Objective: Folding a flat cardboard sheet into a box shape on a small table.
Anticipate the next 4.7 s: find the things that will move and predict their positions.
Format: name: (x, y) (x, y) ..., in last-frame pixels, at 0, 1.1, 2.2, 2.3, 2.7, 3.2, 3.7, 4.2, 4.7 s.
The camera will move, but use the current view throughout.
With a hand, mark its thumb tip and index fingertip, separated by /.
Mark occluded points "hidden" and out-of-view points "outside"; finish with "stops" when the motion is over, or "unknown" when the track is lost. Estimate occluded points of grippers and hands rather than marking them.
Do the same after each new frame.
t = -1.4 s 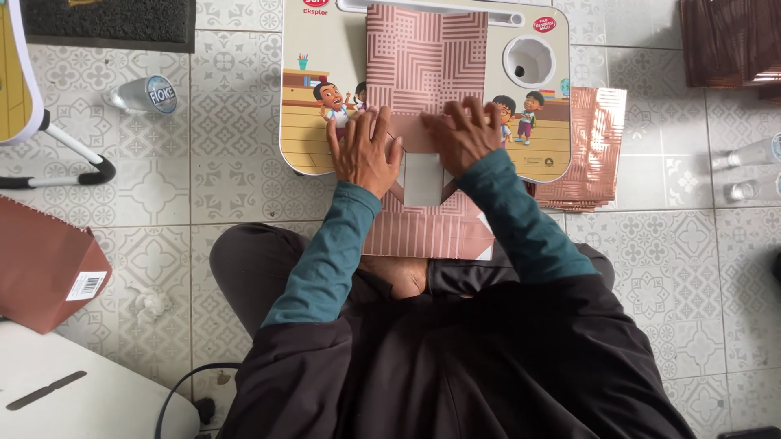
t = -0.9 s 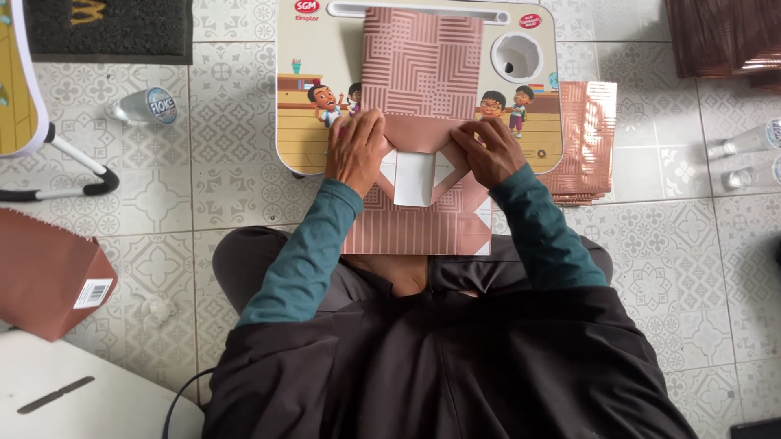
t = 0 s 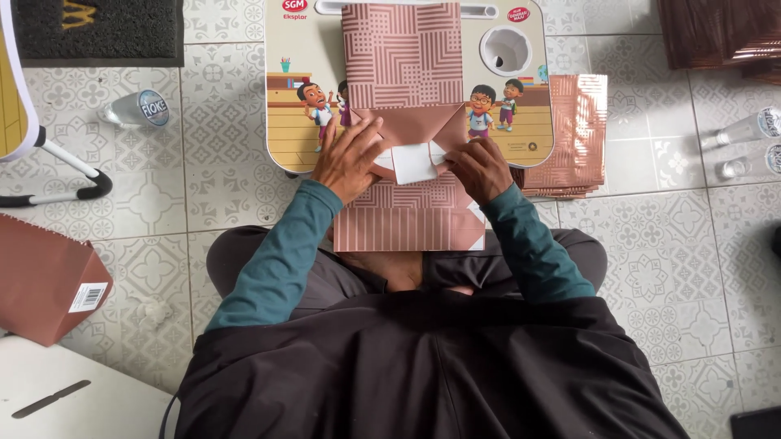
pink patterned paper bag: (404, 90) (408, 74) (406, 65) stops
left hand: (379, 161)/(392, 142) (390, 135)/(396, 125) (396, 131)/(408, 118) (395, 130)/(406, 118) (410, 137)/(403, 116) (404, 119)/(426, 105) stops
right hand: (446, 160)/(446, 156) (445, 143)/(456, 125) (438, 134)/(430, 129) (398, 156)/(387, 144) (377, 168)/(366, 153) (386, 163)/(370, 151) (401, 152)/(386, 142) (439, 147)/(438, 132) (468, 152)/(478, 134)

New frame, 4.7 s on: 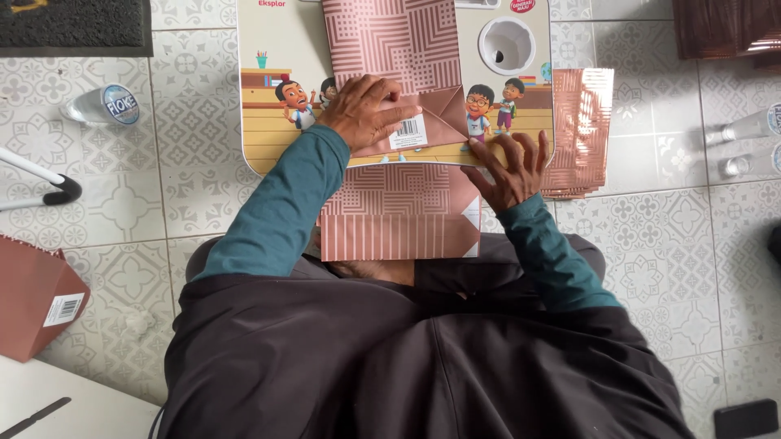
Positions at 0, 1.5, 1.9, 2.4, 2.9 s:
left hand: (394, 121)/(415, 108) (397, 119)/(419, 106) (395, 116)/(416, 106) (398, 120)/(420, 109) (404, 103)/(413, 105)
right hand: (462, 162)/(474, 143) (464, 154)/(462, 141) (427, 124)/(426, 111) (462, 157)/(460, 146) (447, 116)/(468, 103)

